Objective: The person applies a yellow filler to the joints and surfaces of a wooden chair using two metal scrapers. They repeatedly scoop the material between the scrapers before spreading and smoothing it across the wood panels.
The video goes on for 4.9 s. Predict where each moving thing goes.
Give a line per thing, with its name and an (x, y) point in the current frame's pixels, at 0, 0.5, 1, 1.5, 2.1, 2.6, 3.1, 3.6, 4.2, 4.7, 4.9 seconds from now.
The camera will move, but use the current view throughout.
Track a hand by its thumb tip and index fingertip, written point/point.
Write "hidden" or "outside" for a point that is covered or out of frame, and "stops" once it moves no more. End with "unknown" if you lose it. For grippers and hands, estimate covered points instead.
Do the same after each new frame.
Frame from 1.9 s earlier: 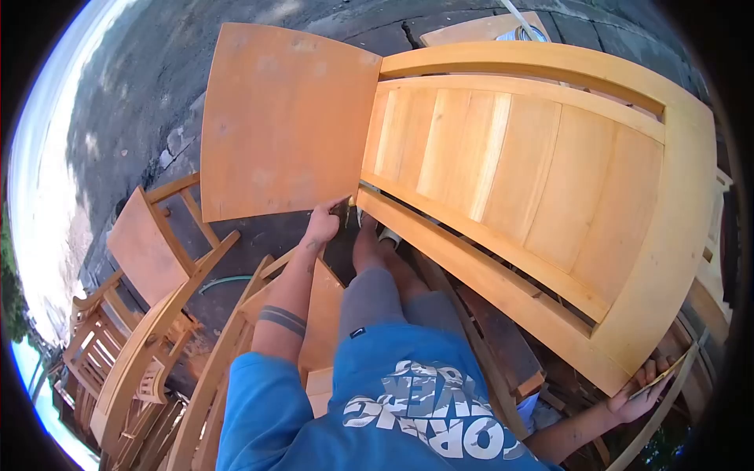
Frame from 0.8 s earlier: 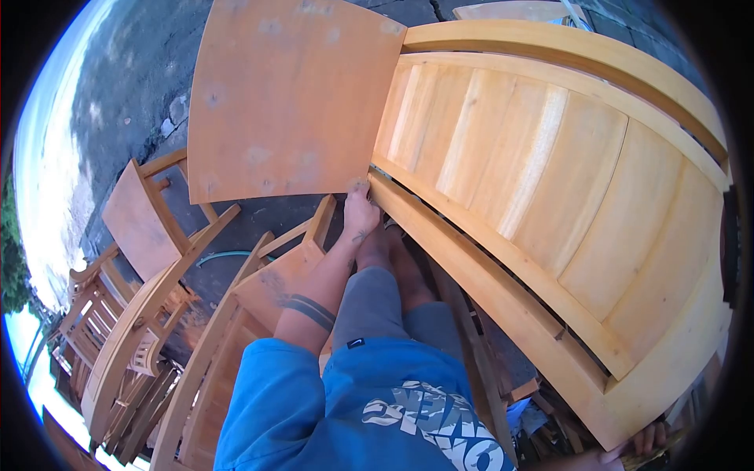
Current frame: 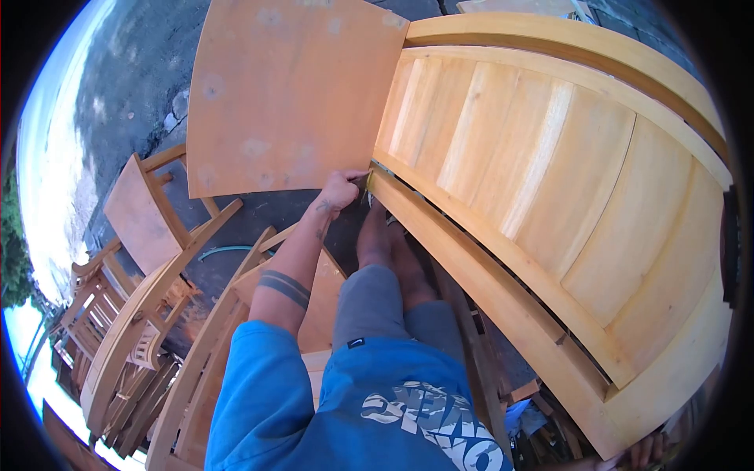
dark metal scraper: (362, 186) (390, 246) (375, 202) (372, 196) (388, 208) (441, 265) (412, 253) (391, 248) (440, 271) (450, 286) (427, 259)
metal scraper with a mound of yellow filler: (648, 453) (642, 447) hidden hidden (646, 449) (646, 429) (651, 433) (647, 433) (644, 420) (642, 427) (643, 428)
left hand: (352, 194)/(369, 173) (385, 253)/(404, 218) (386, 233)/(383, 210) (363, 209)/(379, 187) (380, 222)/(397, 200) (431, 283)/(453, 250) (413, 273)/(406, 239) (381, 262)/(394, 231) (426, 291)/(448, 260) (432, 315)/(473, 267) (415, 278)/(437, 241)

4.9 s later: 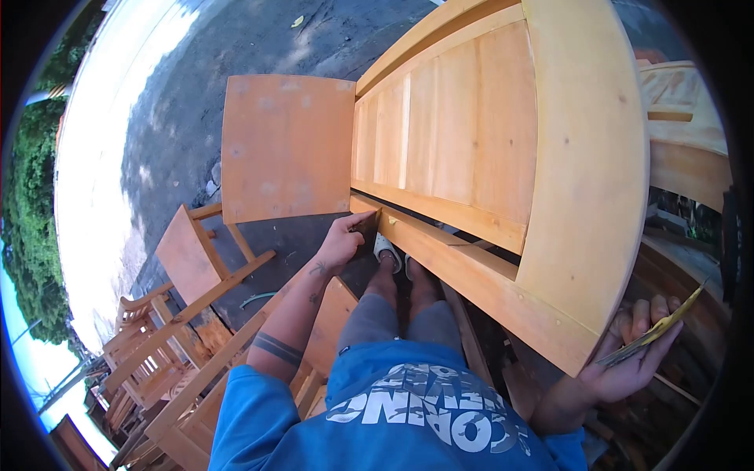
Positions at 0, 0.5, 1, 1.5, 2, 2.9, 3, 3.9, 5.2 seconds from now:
dark metal scraper: (368, 228) (370, 231) (395, 243) (381, 236) (435, 272) (416, 264) (434, 287) (384, 248) (589, 402)
metal scraper with a mound of yellow filler: (652, 332) (654, 333) (658, 336) (661, 332) (639, 304) (661, 328) (660, 328) (643, 310) (646, 291)
left hand: (359, 242)/(375, 216) (362, 248)/(380, 218) (386, 263)/(398, 225) (371, 249)/(389, 223) (429, 291)/(441, 255) (442, 310)/(431, 272) (433, 328)/(431, 294) (380, 259)/(399, 225) (575, 430)/(610, 361)
right hand: (677, 330)/(672, 298) (677, 328)/(672, 300) (676, 329)/(673, 304) (677, 326)/(675, 298) (662, 323)/(667, 282) (674, 328)/(673, 296) (675, 328)/(673, 298) (663, 326)/(672, 281) (664, 321)/(667, 279)

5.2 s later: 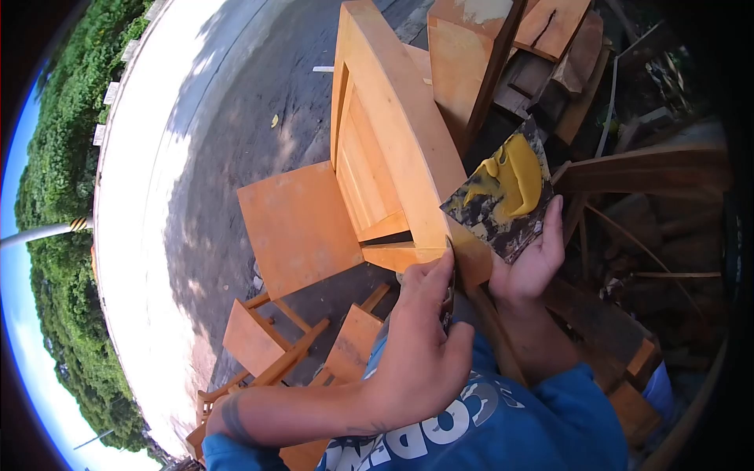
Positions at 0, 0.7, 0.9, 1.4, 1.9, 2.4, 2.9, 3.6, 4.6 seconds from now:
dark metal scraper: (449, 294) (364, 265) (366, 266) (395, 273) (379, 311) (396, 314) (262, 312) (259, 332) (345, 317)
metal scraper with a mound of yellow filler: (504, 192) (529, 198) (526, 196) (503, 197) (504, 199) (502, 195) (389, 260) (291, 336) (450, 208)
left hand: (453, 323)/(455, 257) (358, 272)/(367, 251) (356, 269)/(369, 245) (389, 298)/(404, 257) (364, 307)/(382, 294) (379, 306)/(405, 288) (240, 340)/(233, 296) (281, 363)/(259, 351) (335, 339)/(347, 298)
right hand: (561, 201)/(525, 167) (564, 208)/(532, 174) (561, 206)/(531, 173) (567, 208)/(529, 170) (562, 204)/(529, 168) (564, 206)/(531, 170) (474, 233)/(414, 210) (310, 305)/(286, 309) (536, 206)/(487, 169)

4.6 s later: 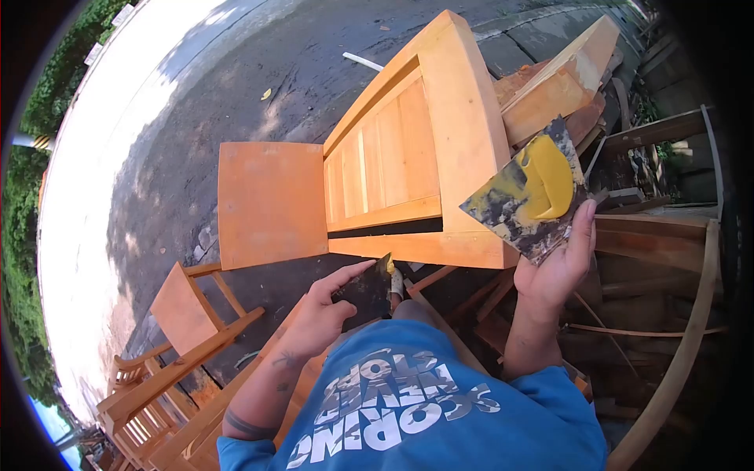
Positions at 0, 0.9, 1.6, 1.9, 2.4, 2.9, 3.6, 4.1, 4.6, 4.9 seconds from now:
dark metal scraper: (370, 286) (461, 258) (472, 263) (500, 285) (447, 264) (419, 255) (307, 267) (303, 257) (333, 267) (340, 266)
metal scraper with a mound of yellow filler: (531, 194) (535, 196) (536, 196) (538, 194) (537, 192) (552, 197) (361, 253) (472, 196) (495, 203) (509, 203)
left hand: (353, 309)/(377, 266) (463, 280)/(468, 235) (469, 289)/(479, 235) (494, 322)/(519, 264) (446, 286)/(454, 248) (409, 273)/(413, 233) (304, 306)/(301, 275) (300, 264)/(301, 245) (331, 274)/(332, 257) (333, 269)/(344, 251)
right hand: (594, 204)/(565, 175) (575, 205)/(556, 175) (574, 206)/(554, 178) (570, 202)/(553, 174) (575, 202)/(556, 172) (590, 206)/(572, 179) (435, 219)/(383, 218) (525, 190)/(483, 159) (530, 196)/(495, 167) (544, 194)/(508, 163)

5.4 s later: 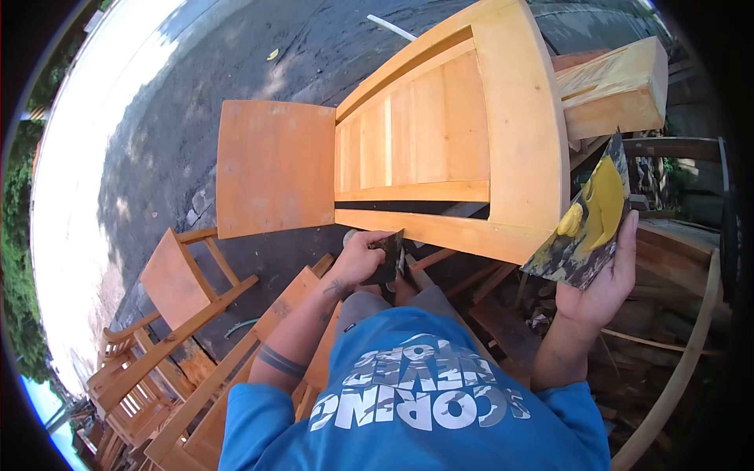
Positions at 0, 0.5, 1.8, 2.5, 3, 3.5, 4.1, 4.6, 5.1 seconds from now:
dark metal scraper: (389, 257) (487, 304) (403, 247) (445, 209) (348, 307) (368, 381) (256, 329) (335, 345) (295, 354)
metal scraper with a mound of yellow filler: (586, 218) (594, 223) (631, 220) (608, 213) (442, 214) (426, 234) (425, 260) (402, 270) (422, 268)
left hand: (380, 259)/(399, 237) (466, 306)/(492, 275) (396, 248)/(404, 229) (435, 230)/(444, 194) (347, 338)/(332, 321) (358, 412)/(361, 409) (261, 358)/(249, 334) (333, 347)/(331, 334) (316, 359)/(316, 345)
right hand: (635, 223)/(615, 184) (645, 235)/(628, 194) (668, 233)/(658, 192) (659, 230)/(640, 185) (512, 192)/(468, 185) (478, 201)/(429, 197) (487, 220)/(433, 215) (464, 237)/(419, 251) (484, 235)/(447, 249)

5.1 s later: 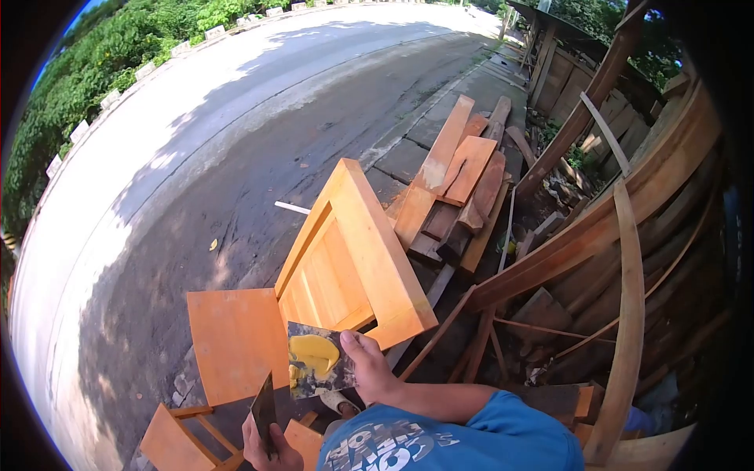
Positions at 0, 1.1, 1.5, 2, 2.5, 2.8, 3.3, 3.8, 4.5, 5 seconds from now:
dark metal scraper: (264, 414) (342, 376) (393, 365) (351, 380) (407, 374) (322, 395) (337, 369) (309, 343) (335, 322) (339, 331)
metal scraper with a mound of yellow filler: (318, 359) (431, 268) (437, 274) (436, 270) (447, 265) (463, 258) (438, 266) (449, 301) (465, 321) (468, 278)
left hand: (279, 421)/(272, 404) (352, 378)/(350, 373) (407, 379)/(385, 360) (353, 389)/(348, 378) (409, 386)/(404, 366) (321, 407)/(320, 396) (333, 383)/(336, 368) (300, 345)/(309, 336) (332, 320)/(342, 315) (333, 324)/(344, 320)
right hand: (344, 331)/(328, 346) (455, 262)/(431, 249) (465, 267)/(438, 254) (459, 265)/(436, 251) (467, 258)/(444, 246) (478, 254)/(456, 246) (456, 259)/(433, 248) (468, 291)/(438, 276) (486, 318)/(472, 300) (484, 270)/(466, 258)

